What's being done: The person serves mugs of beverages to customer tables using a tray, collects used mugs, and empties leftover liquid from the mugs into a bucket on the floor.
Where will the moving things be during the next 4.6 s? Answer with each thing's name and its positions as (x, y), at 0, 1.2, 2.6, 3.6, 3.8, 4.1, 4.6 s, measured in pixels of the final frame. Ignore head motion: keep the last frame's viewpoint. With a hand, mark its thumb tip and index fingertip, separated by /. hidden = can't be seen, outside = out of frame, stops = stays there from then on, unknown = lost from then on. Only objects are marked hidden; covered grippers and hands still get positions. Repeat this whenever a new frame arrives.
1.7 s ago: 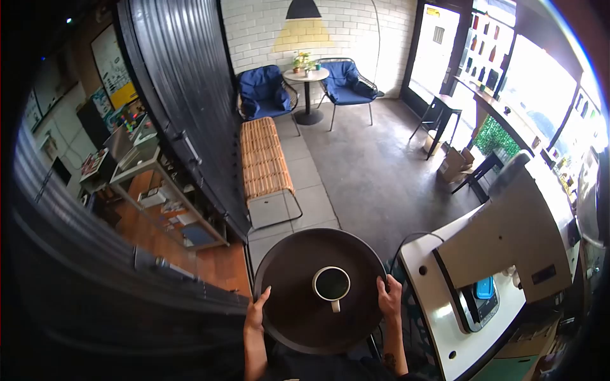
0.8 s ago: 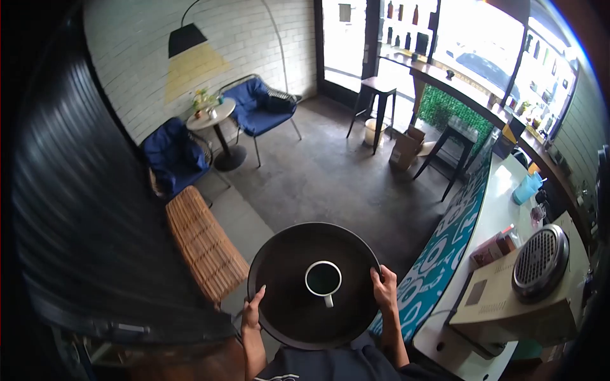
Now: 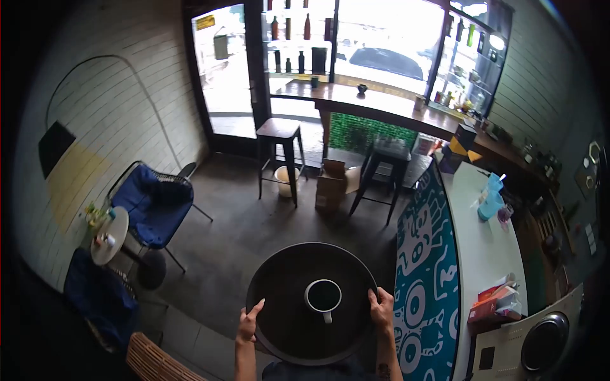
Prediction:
round dark brown serving tray: (312, 303) (348, 132) (348, 106) stops
cream mug with dark green drink: (323, 296) (354, 132) (351, 103) (352, 102) (353, 102) (352, 94) (355, 89)
black mug with wooden handle: (362, 89) (362, 89) (361, 86) (377, 87) (374, 78) stops
left hand: (261, 304)/(263, 300) (310, 135)/(316, 135) (325, 108)/(328, 108) stops
right hand: (371, 289)/(374, 300) (379, 132)/(379, 137) (356, 89)/(364, 83) (375, 93)/(377, 83) (363, 88)/(362, 83) (353, 94)/(351, 89) (355, 89)/(358, 86)

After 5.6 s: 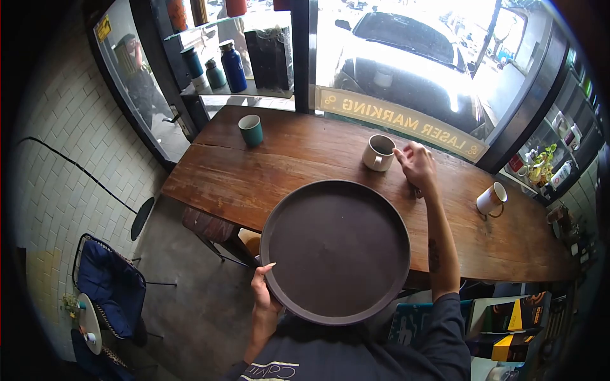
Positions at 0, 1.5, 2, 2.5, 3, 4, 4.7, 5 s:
round dark brown serving tray: (335, 252) (321, 294) (235, 351) (192, 338) (183, 308) (224, 312) (222, 313) (212, 322)
black mug with wooden handle: (414, 178) (406, 252) (209, 379) (163, 348) (156, 289) (238, 244) (229, 239) (180, 265)
left hand: (265, 265)/(281, 257) (267, 324)/(278, 313) (215, 380)/(221, 374) (194, 375)/(196, 371) (176, 337)/(179, 331) (210, 335)/(214, 331) (207, 336)/(213, 332) (203, 350)/(207, 343)
right hand: (393, 153)/(405, 150) (417, 241)/(409, 244) (254, 358)/(254, 364) (188, 343)/(195, 348) (178, 294)/(183, 299) (253, 245)/(257, 245) (246, 240)/(249, 241) (205, 263)/(206, 266)

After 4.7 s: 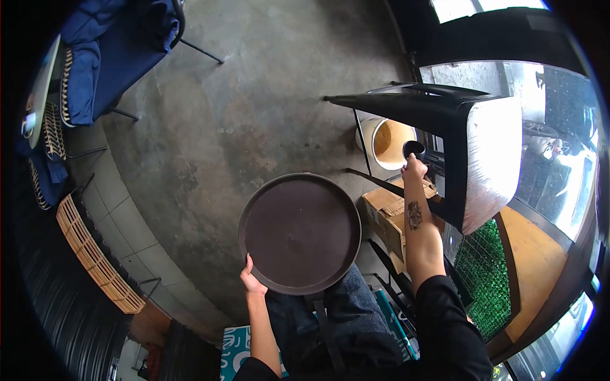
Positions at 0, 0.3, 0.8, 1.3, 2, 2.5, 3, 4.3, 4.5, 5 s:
round dark brown serving tray: (299, 233) (276, 240) (165, 338) (155, 375) outside outside outside outside outside outside
black mug with wooden handle: (414, 150) (380, 160) (155, 365) outside outside outside outside outside outside outside
left hand: (247, 256)/(258, 245) (224, 272)/(235, 259) (176, 357)/(171, 344) outside/(180, 376) outside outside outside outside outside outside
right hand: (409, 155)/(408, 159) (384, 182)/(379, 184) (172, 376)/(179, 374) outside (139, 377)/(138, 373) outside outside outside outside outside

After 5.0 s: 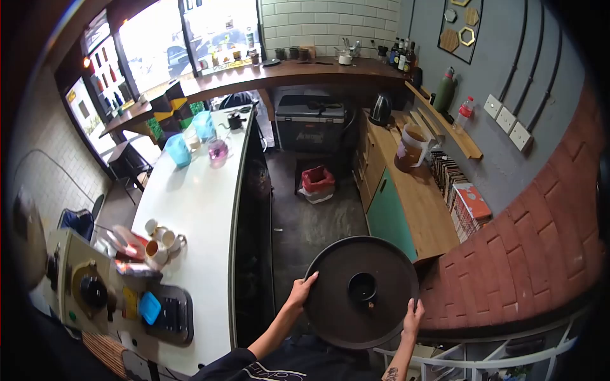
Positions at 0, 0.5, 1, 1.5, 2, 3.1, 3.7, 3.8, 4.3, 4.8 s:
round dark brown serving tray: (362, 292) (393, 217) (412, 208) (425, 205) (424, 206) hidden hidden hidden hidden hidden
black mug with wooden handle: (362, 288) (392, 217) (410, 211) (425, 204) (425, 202) (232, 243) (196, 243) (195, 240) (186, 250) (177, 245)
left hand: (316, 274)/(322, 282) (363, 203)/(365, 208) (385, 196)/(386, 202) (400, 195)/(398, 203) (398, 194)/(388, 200) (246, 255)/(227, 255) (206, 245)/(195, 256) (203, 241)/(193, 254) (191, 242)/(184, 263) (184, 239)/(165, 254)
right hand: (411, 300)/(414, 299) (423, 233)/(424, 238) (437, 229)/(440, 229) (428, 211)/(425, 214) (426, 208)/(423, 212) (245, 234)/(253, 239) (203, 232)/(213, 236) (201, 229)/(211, 233) (194, 240)/(203, 243) (188, 223)/(194, 226)

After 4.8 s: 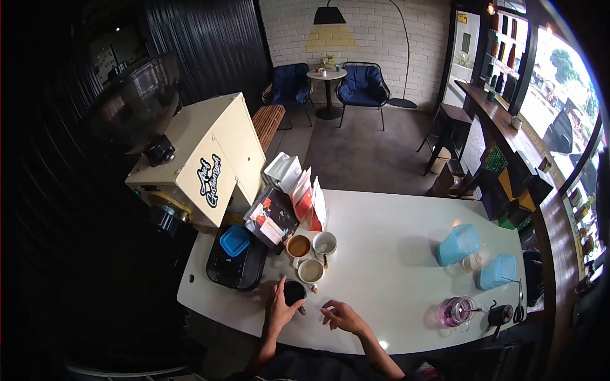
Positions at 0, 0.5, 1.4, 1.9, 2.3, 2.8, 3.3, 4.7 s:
black mug with wooden handle: (294, 292) (283, 273) stops
white mug with gold handle: (324, 244) (324, 244) (324, 245) (334, 255) (355, 270) stops
left hand: (304, 300)/(283, 276) (294, 280)/(274, 260) (291, 276)/(274, 254) (300, 273)/(286, 242) (303, 269)/(290, 237) (303, 266)/(291, 237) (302, 266)/(291, 237) (307, 286)/(306, 265)
right hand: (323, 309)/(324, 311) (346, 276)/(343, 274) (325, 260)/(326, 260) (346, 268)/(346, 267) (363, 286)/(364, 286) (362, 289)/(361, 289) stops

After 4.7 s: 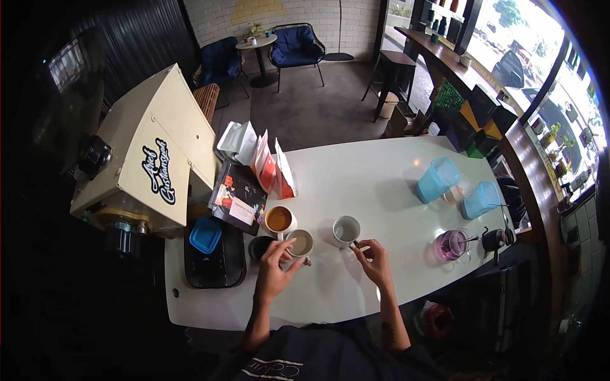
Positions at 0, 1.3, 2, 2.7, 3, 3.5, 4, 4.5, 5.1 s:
white mug with gold handle: (346, 231) (320, 179) stops
beige mug with wooden handle: (298, 243) (308, 241) (312, 238) (369, 235) (406, 239) (417, 245) (426, 244) (429, 241) (436, 234)
white mug with orange-brown drink: (279, 221) (279, 221) (279, 221) (281, 222) (289, 224) (319, 238) stops
left hand: (302, 261)/(293, 238) (309, 261)/(309, 231) (279, 238)/(269, 214) (289, 238)/(272, 206) (300, 242)/(277, 208) (332, 259)/(312, 224) (411, 270)/(407, 233) (429, 257)/(422, 226) (433, 249)/(430, 219)
right hand: (355, 250)/(358, 247) (326, 195)/(326, 194) (299, 254)/(306, 223) (357, 248)/(364, 224) (392, 248)/(404, 227) (410, 257)/(429, 234) (464, 291)/(467, 285) (472, 258)/(478, 252) (464, 255)/(467, 253)

